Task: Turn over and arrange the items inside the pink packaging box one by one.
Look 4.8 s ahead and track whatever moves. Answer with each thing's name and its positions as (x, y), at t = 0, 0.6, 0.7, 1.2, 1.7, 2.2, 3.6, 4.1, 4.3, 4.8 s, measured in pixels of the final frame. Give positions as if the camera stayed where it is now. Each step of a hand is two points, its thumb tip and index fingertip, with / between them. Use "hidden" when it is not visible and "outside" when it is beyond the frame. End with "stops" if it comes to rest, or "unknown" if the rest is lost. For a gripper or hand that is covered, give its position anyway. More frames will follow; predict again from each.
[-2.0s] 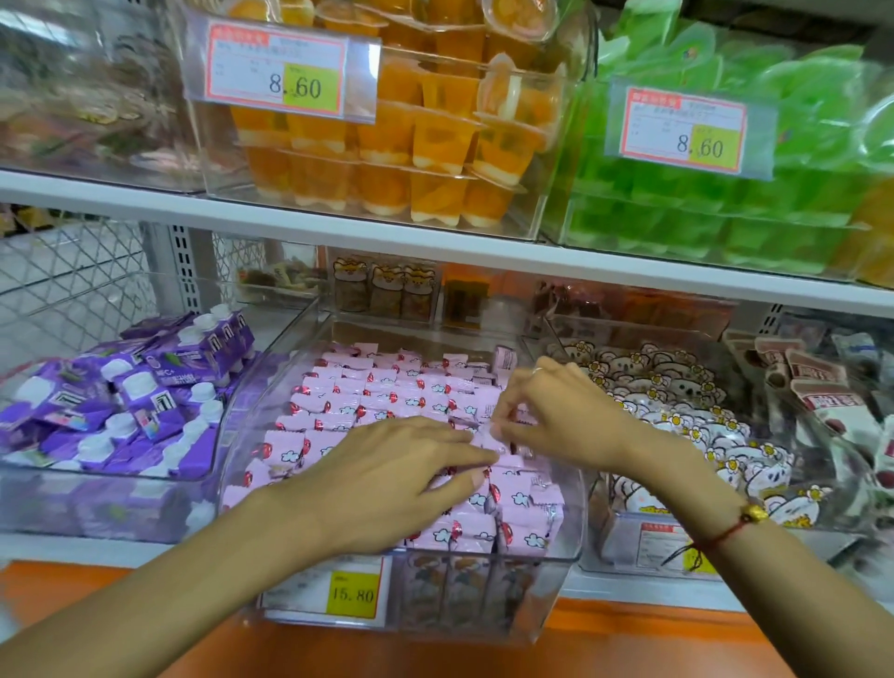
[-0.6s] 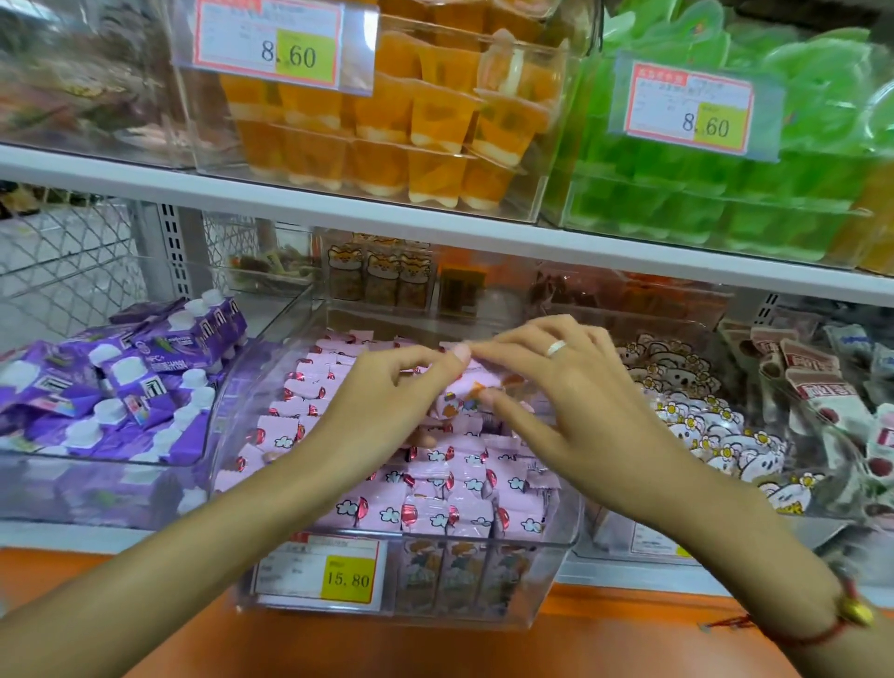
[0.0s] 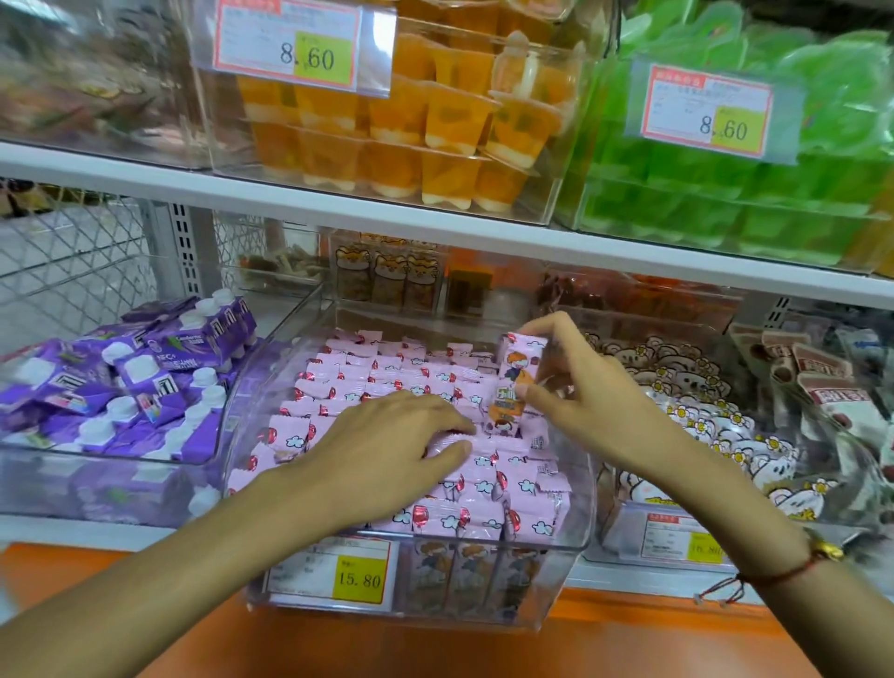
pink snack packet: (513, 383) (490, 405) hidden hidden hidden hidden hidden hidden hidden hidden
pink snack packet: hidden hidden hidden (496, 397) (517, 350) (507, 349) (510, 376) (494, 405) hidden hidden
left hand: (473, 434)/(483, 416) (476, 432)/(491, 394) (476, 433)/(492, 395) (475, 435)/(491, 400) (474, 434)/(491, 401) (487, 372)/(487, 330) (476, 434)/(488, 406) stops
right hand: (511, 383)/(517, 337) (509, 411)/(475, 406) (513, 376)/(486, 365) (491, 397)/(489, 400) (555, 298)/(546, 299) (570, 333)/(551, 340) (501, 368)/(509, 334) (510, 400)/(479, 403) (505, 357)/(492, 361) (485, 377)/(494, 382)

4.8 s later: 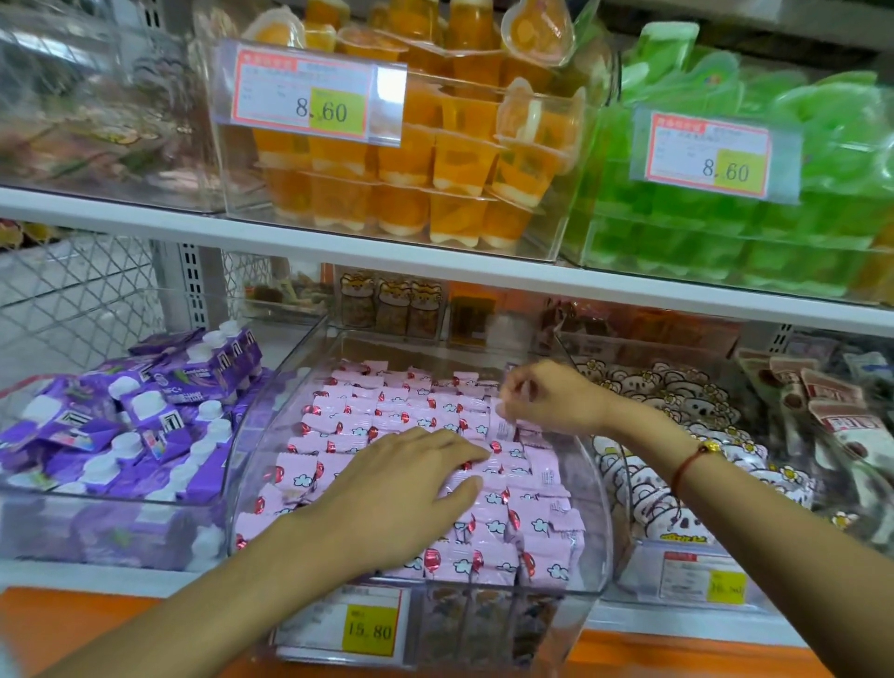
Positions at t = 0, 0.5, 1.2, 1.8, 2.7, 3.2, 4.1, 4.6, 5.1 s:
pink snack packet: (503, 415) (522, 398) (495, 432) (539, 368) (505, 420) hidden hidden hidden hidden
pink snack packet: hidden hidden hidden hidden hidden hidden (490, 360) (533, 403) (562, 401)
left hand: (486, 470)/(501, 435) (520, 453)/(501, 357) (481, 374)/(502, 429) (467, 454)/(473, 426) (469, 452)/(474, 426) (500, 430)/(511, 430) (481, 310)/(477, 318) (467, 360)/(481, 371) (522, 375)/(520, 394)
right hand: (493, 408)/(502, 414) (581, 358)/(577, 367) (501, 439)/(497, 364) (523, 382)/(549, 361) (491, 425)/(494, 405) (568, 457)/(558, 412) (562, 448)/(557, 416) (535, 427)/(544, 375) (650, 345)/(573, 370)

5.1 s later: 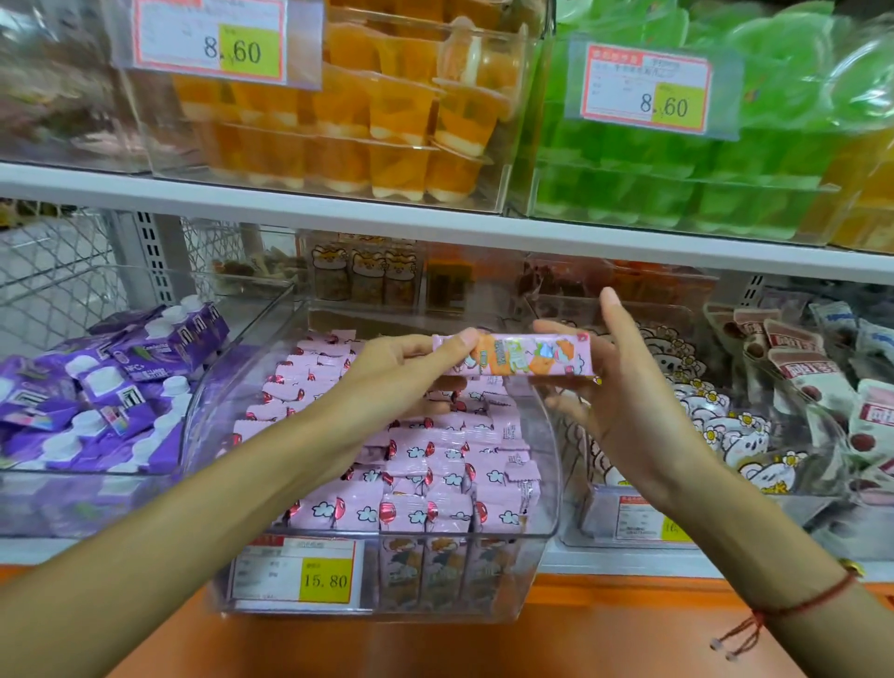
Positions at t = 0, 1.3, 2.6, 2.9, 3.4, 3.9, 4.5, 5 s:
pink snack packet: (514, 355) (465, 374) hidden hidden hidden hidden hidden hidden
pink snack packet: hidden hidden (445, 303) (456, 333) (484, 335) (516, 319) (447, 357) hidden
left hand: (473, 330)/(475, 351) (443, 365)/(467, 353) (420, 259)/(421, 275) (408, 314)/(420, 318) (441, 317)/(444, 321) (453, 366)/(459, 366) (437, 363)/(436, 361) (454, 339)/(455, 337)
right hand: (595, 293)/(526, 324) (483, 368)/(457, 365) (510, 379)/(511, 367) (459, 373)/(467, 285) (548, 289)/(492, 335) (522, 311)/(550, 299) (464, 368)/(449, 364) (521, 364)/(510, 358)

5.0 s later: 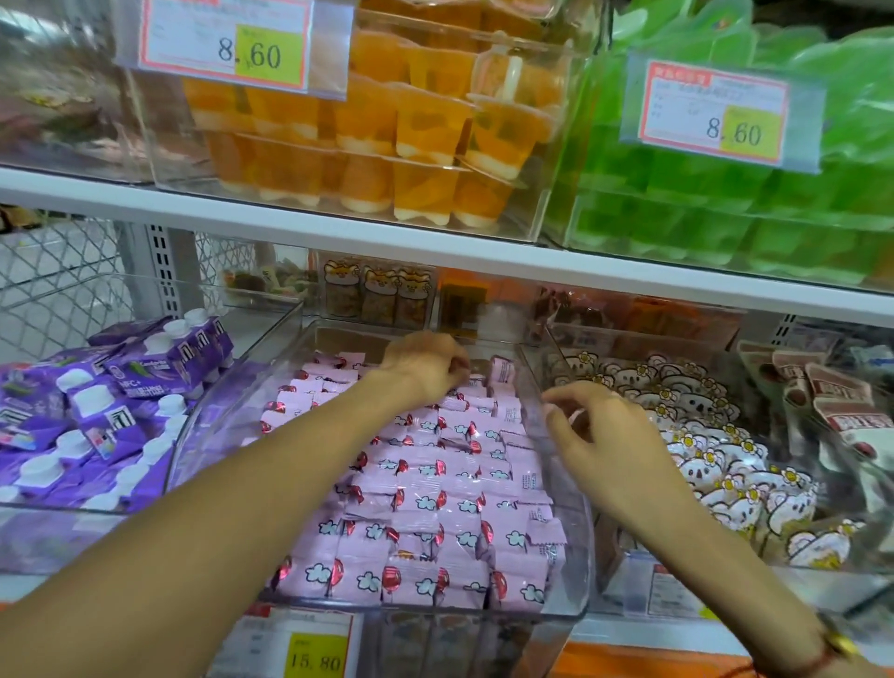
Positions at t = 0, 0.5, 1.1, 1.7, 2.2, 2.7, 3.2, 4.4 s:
pink snack packet: hidden hidden (447, 347) (506, 354) (488, 340) (470, 341) (481, 344) (475, 367)
left hand: (469, 369)/(471, 366) (468, 356)/(466, 354) (411, 297)/(414, 305) (483, 324)/(484, 329) (498, 353)/(500, 320) (482, 353)/(460, 326) (480, 369)/(475, 329) (458, 376)/(458, 356)
right hand: (545, 404)/(532, 396) (549, 409)/(527, 408) (524, 357)/(527, 335) (536, 316)/(508, 352) (512, 311)/(509, 310) (510, 376)/(498, 386) (516, 345)/(507, 314) (484, 360)/(464, 344)

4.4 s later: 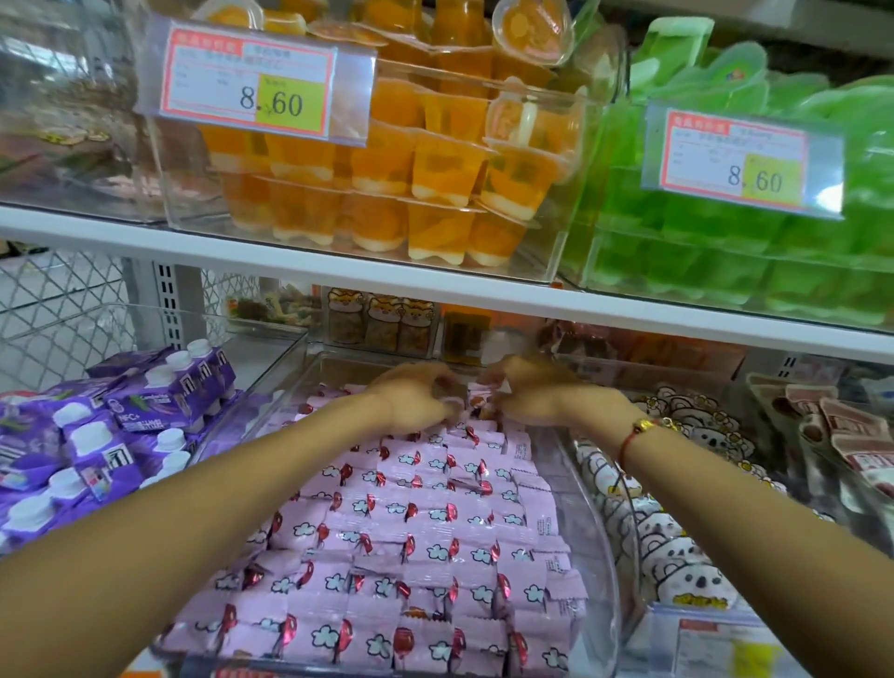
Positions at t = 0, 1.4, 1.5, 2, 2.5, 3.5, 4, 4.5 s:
pink snack packet: hidden hidden (561, 571) (593, 546) (653, 519) (638, 537) (536, 565) hidden
left hand: (466, 410)/(465, 389) (585, 600)/(571, 567) (593, 598)/(570, 568) (602, 468)/(615, 463) (550, 617)/(568, 584) (539, 614)/(558, 593) (548, 627)/(533, 566) (554, 617)/(580, 557)
right hand: (491, 393)/(471, 376) (590, 598)/(573, 507) (590, 598)/(571, 510) (585, 550)/(584, 466) (658, 480)/(603, 446) (629, 591)/(613, 481) (547, 583)/(530, 480) (581, 507)/(561, 490)

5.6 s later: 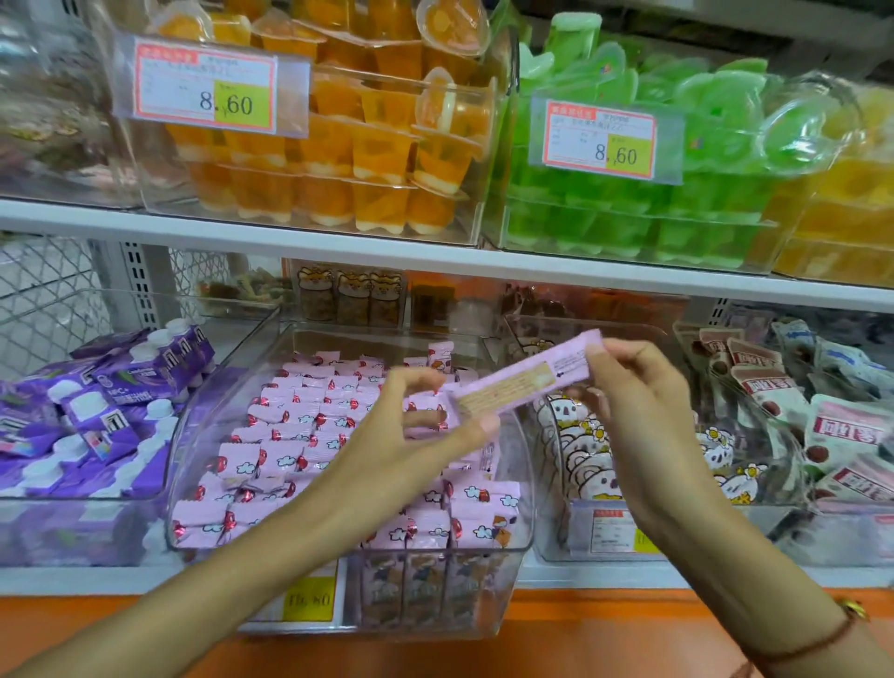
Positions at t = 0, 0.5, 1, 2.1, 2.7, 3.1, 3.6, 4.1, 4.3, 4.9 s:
pink snack packet: (524, 379) (473, 401) (533, 379) (481, 444) hidden hidden hidden hidden hidden hidden
pink snack packet: hidden hidden hidden hidden (484, 439) (532, 353) (494, 399) (472, 402) (550, 355) (497, 433)
left hand: (497, 419)/(463, 370) (427, 342)/(462, 410) (486, 425)/(486, 393) (484, 483)/(495, 437) (482, 476)/(490, 454) (476, 460)/(486, 456) (468, 434)/(487, 390) (434, 358)/(462, 384) (468, 457)/(478, 422) (470, 476)/(481, 437)
right hand: (589, 346)/(583, 346) (467, 421)/(468, 368) (546, 367)/(522, 375) (480, 414)/(477, 419) (463, 439)/(467, 424) (569, 303)/(564, 316) (554, 354)/(533, 360) (472, 425)/(471, 374) (536, 356)/(571, 316) (476, 433)/(490, 398)

